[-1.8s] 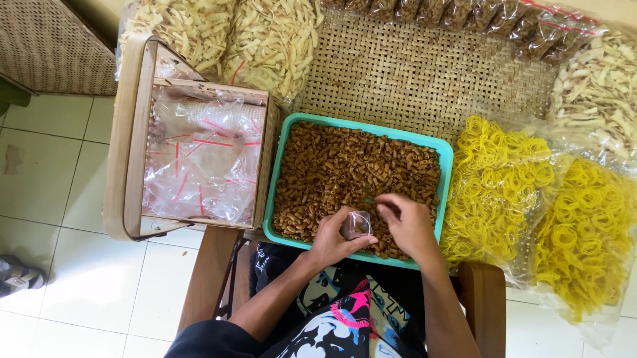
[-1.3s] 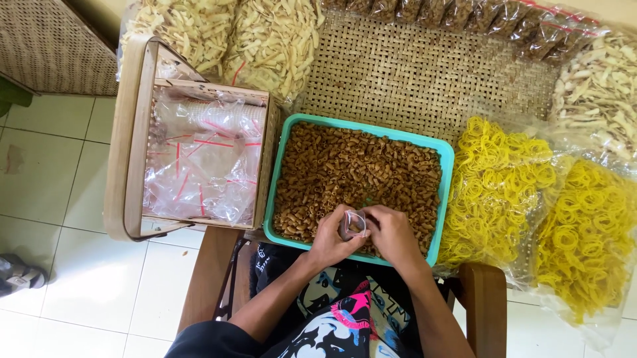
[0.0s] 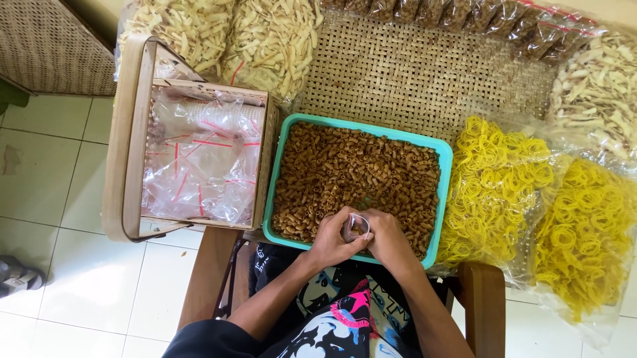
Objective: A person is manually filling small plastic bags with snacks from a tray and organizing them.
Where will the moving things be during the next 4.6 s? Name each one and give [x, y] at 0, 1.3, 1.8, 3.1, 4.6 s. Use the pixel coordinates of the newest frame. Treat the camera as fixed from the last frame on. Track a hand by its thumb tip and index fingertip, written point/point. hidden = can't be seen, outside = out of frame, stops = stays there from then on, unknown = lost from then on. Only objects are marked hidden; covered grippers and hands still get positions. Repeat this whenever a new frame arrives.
right hand: [359, 230]/[356, 231] [356, 227]/[351, 222] [377, 211]/[373, 206] [379, 209]/[373, 201] [381, 214]/[374, 206]

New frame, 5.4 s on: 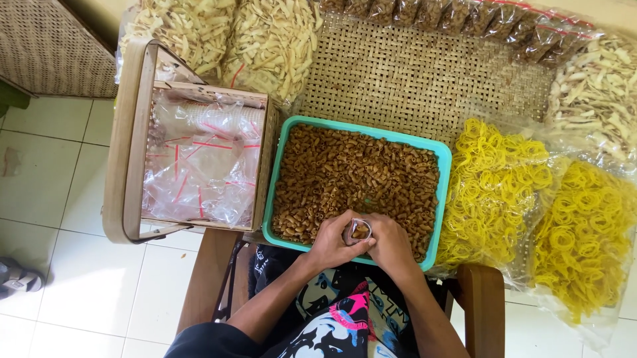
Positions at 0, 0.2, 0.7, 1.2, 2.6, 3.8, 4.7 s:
left hand: [374, 239]/[364, 227] [374, 239]/[365, 226] [375, 239]/[362, 231] [374, 237]/[365, 224] [367, 242]/[357, 223] [362, 225]/[356, 218] [364, 232]/[355, 209]
right hand: [360, 228]/[356, 224] [369, 224]/[364, 219] [363, 229]/[359, 222] [375, 216]/[372, 210] [366, 233]/[363, 222] [357, 225]/[354, 219] [357, 232]/[355, 230]

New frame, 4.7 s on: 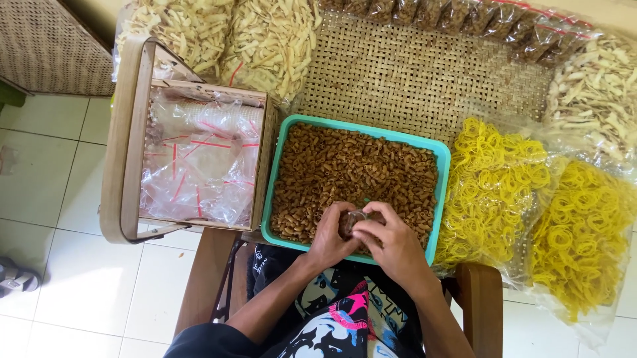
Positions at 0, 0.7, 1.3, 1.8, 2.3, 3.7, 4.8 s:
small clear plastic zip bag: [352, 223] [359, 218] [357, 218] [355, 219] [355, 219] [361, 215] [357, 200]
left hand: [363, 230]/[354, 208] [353, 217]/[351, 212] [354, 211]/[357, 210] [360, 216]/[357, 209] [347, 207]/[351, 206] [352, 203]/[351, 208] [346, 203]/[349, 209]
right hand: [357, 231]/[354, 229] [362, 219]/[369, 195] [364, 212]/[359, 206] [361, 214]/[357, 210] [358, 213]/[357, 208] [382, 200]/[377, 204] [364, 213]/[368, 199]

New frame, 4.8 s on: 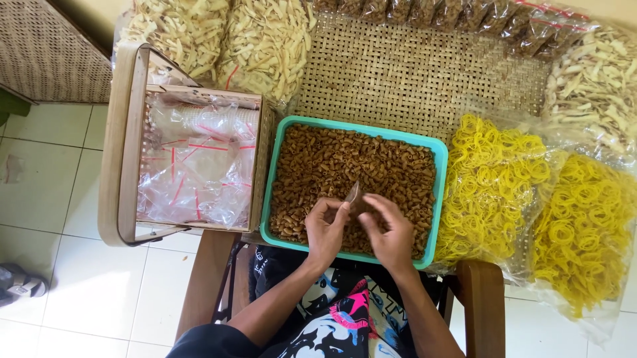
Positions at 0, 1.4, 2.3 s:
small clear plastic zip bag: [355, 199] [360, 215] [413, 153]
left hand: [344, 203]/[348, 208] [359, 207]/[359, 207] [392, 139]/[395, 150]
right hand: [362, 212]/[365, 198] [368, 206]/[361, 208] [421, 211]/[411, 210]

